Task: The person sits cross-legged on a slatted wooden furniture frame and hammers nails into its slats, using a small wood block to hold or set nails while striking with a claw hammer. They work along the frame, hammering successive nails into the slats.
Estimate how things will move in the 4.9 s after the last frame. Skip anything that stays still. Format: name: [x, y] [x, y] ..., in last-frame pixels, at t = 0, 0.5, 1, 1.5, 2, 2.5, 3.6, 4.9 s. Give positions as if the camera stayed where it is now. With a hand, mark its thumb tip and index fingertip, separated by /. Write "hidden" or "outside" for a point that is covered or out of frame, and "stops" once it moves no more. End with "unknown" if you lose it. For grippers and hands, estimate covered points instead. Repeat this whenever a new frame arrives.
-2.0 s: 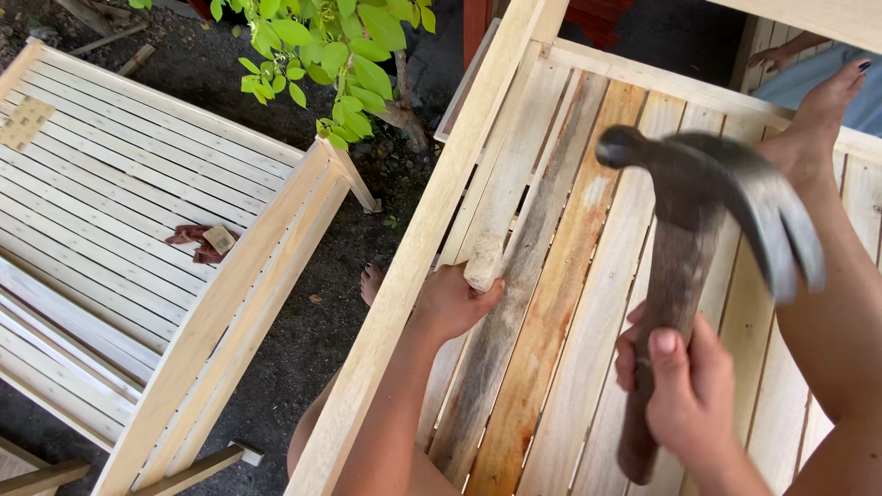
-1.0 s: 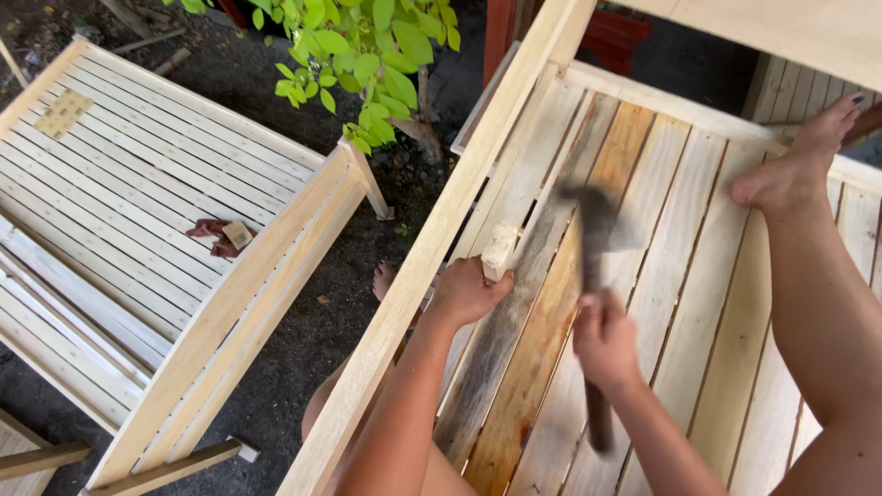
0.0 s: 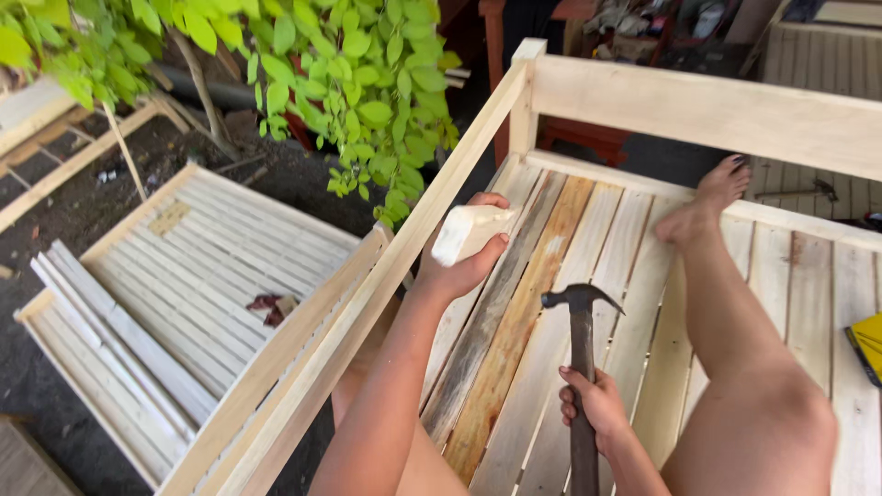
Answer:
claw hammer with wooden handle: [583, 365] outside outside outside outside outside outside outside
small pale wood block: [471, 231] [865, 367] outside outside outside outside outside outside
left hand: [496, 246]/[496, 221] outside outside outside outside outside outside outside
right hand: [564, 369]/[570, 374] outside outside outside outside outside outside outside

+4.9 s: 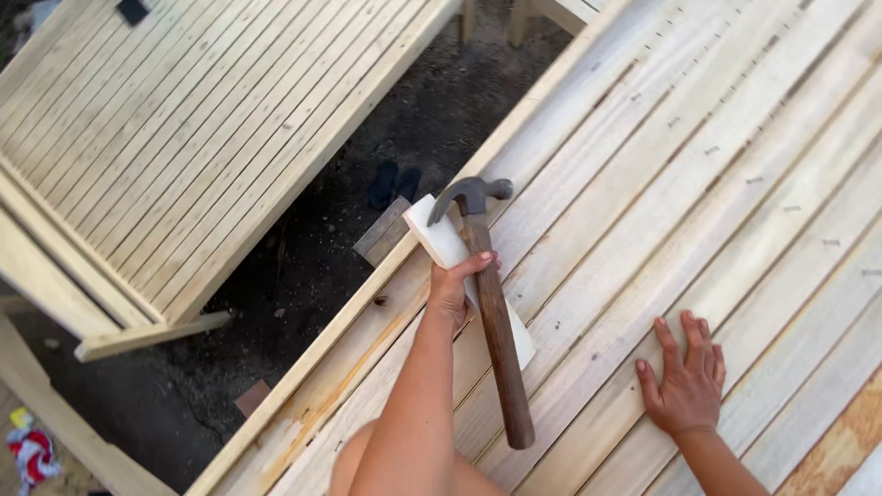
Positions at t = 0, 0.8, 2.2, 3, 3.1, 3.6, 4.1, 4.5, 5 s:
claw hammer with wooden handle: [489, 292] [469, 278] [431, 323] [578, 358] [573, 358] [536, 401] [495, 417] [494, 420] [495, 409]
small pale wood block: [466, 278] [461, 255] [425, 266] [621, 370] [610, 368] [577, 391] [505, 403] [503, 410] [504, 398]
left hand: [490, 257]/[487, 250] [481, 235]/[486, 231] [456, 319]/[446, 268] [602, 402]/[639, 389] [594, 398]/[631, 385] [570, 435]/[592, 400] [519, 429]/[526, 394] [521, 444]/[525, 396] [521, 434]/[527, 388]
right hand: [639, 365]/[658, 325] [643, 366]/[662, 326] [672, 450]/[719, 435] [664, 495]/[707, 478] [665, 495]/[708, 478] [667, 472]/[710, 457] [657, 462]/[701, 447] outside outside

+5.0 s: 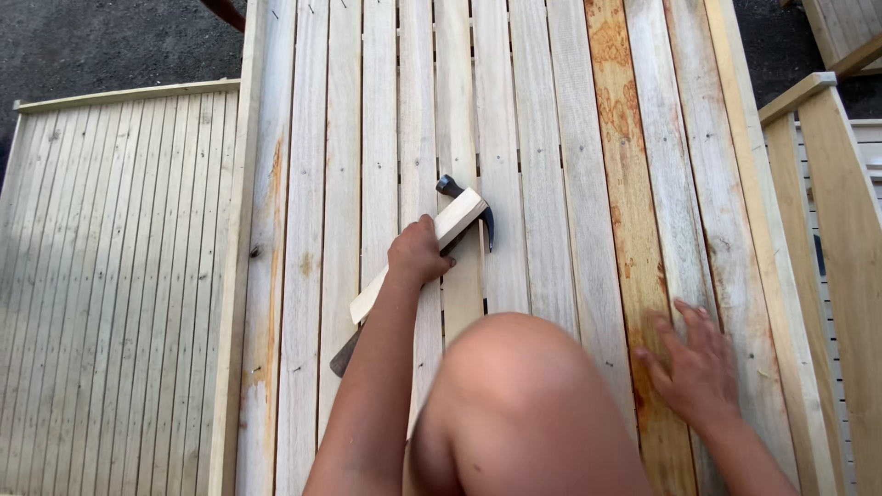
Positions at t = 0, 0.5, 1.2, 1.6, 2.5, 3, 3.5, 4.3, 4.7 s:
claw hammer with wooden handle: [420, 267] [421, 258] [420, 262] [427, 257] [428, 257] [412, 264] [404, 263] [479, 245] [639, 302]
small pale wood block: [419, 254] [417, 244] [420, 249] [423, 256] [420, 254] [413, 249] [403, 245] [482, 195] [600, 232]
left hand: [452, 267]/[429, 234] [444, 254]/[429, 225] [446, 256]/[432, 229] [452, 261]/[437, 234] [451, 262]/[435, 233] [448, 254]/[432, 223] [437, 260]/[415, 231] [515, 232]/[495, 212] [664, 262]/[656, 232]
right hand: [634, 350]/[647, 314] [619, 374]/[638, 297] [627, 375]/[646, 299] [631, 379]/[649, 302] outside outside outside outside [621, 323]/[660, 293]

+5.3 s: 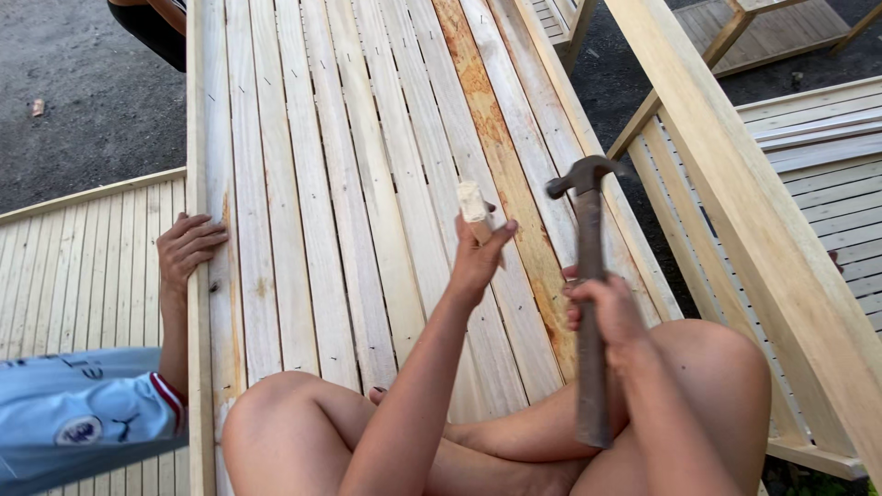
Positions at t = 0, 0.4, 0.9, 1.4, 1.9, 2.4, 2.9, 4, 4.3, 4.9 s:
claw hammer with wooden handle: [591, 282] [694, 248] [689, 253] [693, 292] [720, 296] [835, 275] outside [872, 285] [772, 333] [610, 403]
small pale wood block: [475, 214] [531, 207] [545, 203] [568, 213] [569, 212] [575, 201] [595, 208] [592, 218] [580, 218] [554, 222]
left hand: [511, 228]/[495, 211] [559, 227]/[545, 202] [564, 223]/[544, 190] [577, 231]/[561, 204] [579, 233]/[563, 205] [579, 228]/[570, 199] [591, 241]/[579, 208] [587, 247]/[578, 216] [589, 242]/[574, 211] [573, 256]/[565, 207]
right hand: [578, 285]/[571, 275] [679, 258]/[666, 235] [660, 249]/[652, 250] [659, 277]/[668, 274] [688, 276]/[695, 298] [799, 275]/[790, 253] [861, 287]/[848, 276] [841, 275]/[837, 279] [735, 336]/[737, 339] [604, 368]/[604, 388]

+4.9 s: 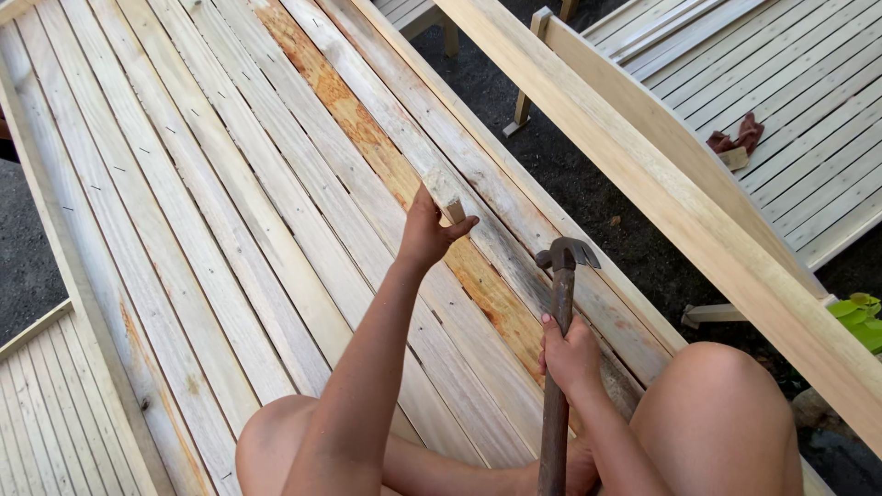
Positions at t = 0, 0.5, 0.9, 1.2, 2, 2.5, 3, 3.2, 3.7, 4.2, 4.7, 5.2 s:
claw hammer with wooden handle: [560, 344] [568, 338] [575, 333] [582, 336] [542, 338] [486, 347] [573, 339] [550, 344] [542, 345] [558, 359] [552, 349] [546, 342]
small pale wood block: [445, 196] [464, 259] [445, 264] [438, 249] [462, 219] [461, 233] [468, 227] [477, 226] [480, 230] stops
left hand: [475, 221]/[450, 178] [485, 254]/[470, 236] [486, 265]/[466, 251] [473, 254]/[456, 236] [491, 243]/[476, 226] [490, 253]/[474, 223] [493, 249]/[480, 223] [498, 246]/[481, 225] [500, 249]/[484, 229] [500, 247]/[486, 226] [500, 245]/[487, 221] [503, 247]/[488, 218]
right hand: [543, 314]/[551, 332] [551, 308]/[556, 326] [561, 307]/[562, 322] [565, 308]/[567, 323] [516, 338]/[532, 315] [468, 353]/[492, 326] [554, 333]/[558, 328] [531, 322]/[540, 323] [522, 308]/[534, 314] [535, 328]/[545, 343] [530, 316]/[544, 330] [525, 295]/[543, 301]

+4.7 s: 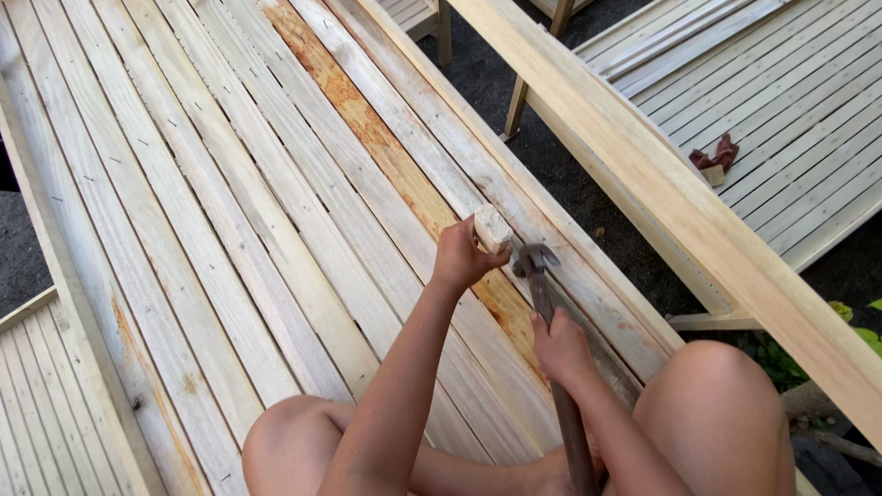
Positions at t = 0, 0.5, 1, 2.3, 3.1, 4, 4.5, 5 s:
claw hammer with wooden handle: [555, 351] [552, 345] [552, 337] [581, 327] [599, 328] [628, 317] [607, 326] [567, 375]
small pale wood block: [492, 230] [495, 230] [487, 220] [440, 205] [463, 213] [509, 218] [507, 218] [504, 232]
left hand: [510, 250]/[496, 226] [512, 251]/[498, 222] [507, 250]/[494, 220] [475, 228]/[464, 211] [497, 224]/[477, 201] [527, 233]/[514, 198] [527, 231]/[512, 196] [447, 221]/[433, 198]
right hand: [535, 319]/[547, 334] [532, 298]/[548, 305] [530, 302]/[541, 306] [559, 280]/[561, 300] [574, 284]/[576, 304] [603, 304]/[603, 308] [586, 300]/[587, 313] [550, 357]/[552, 364]

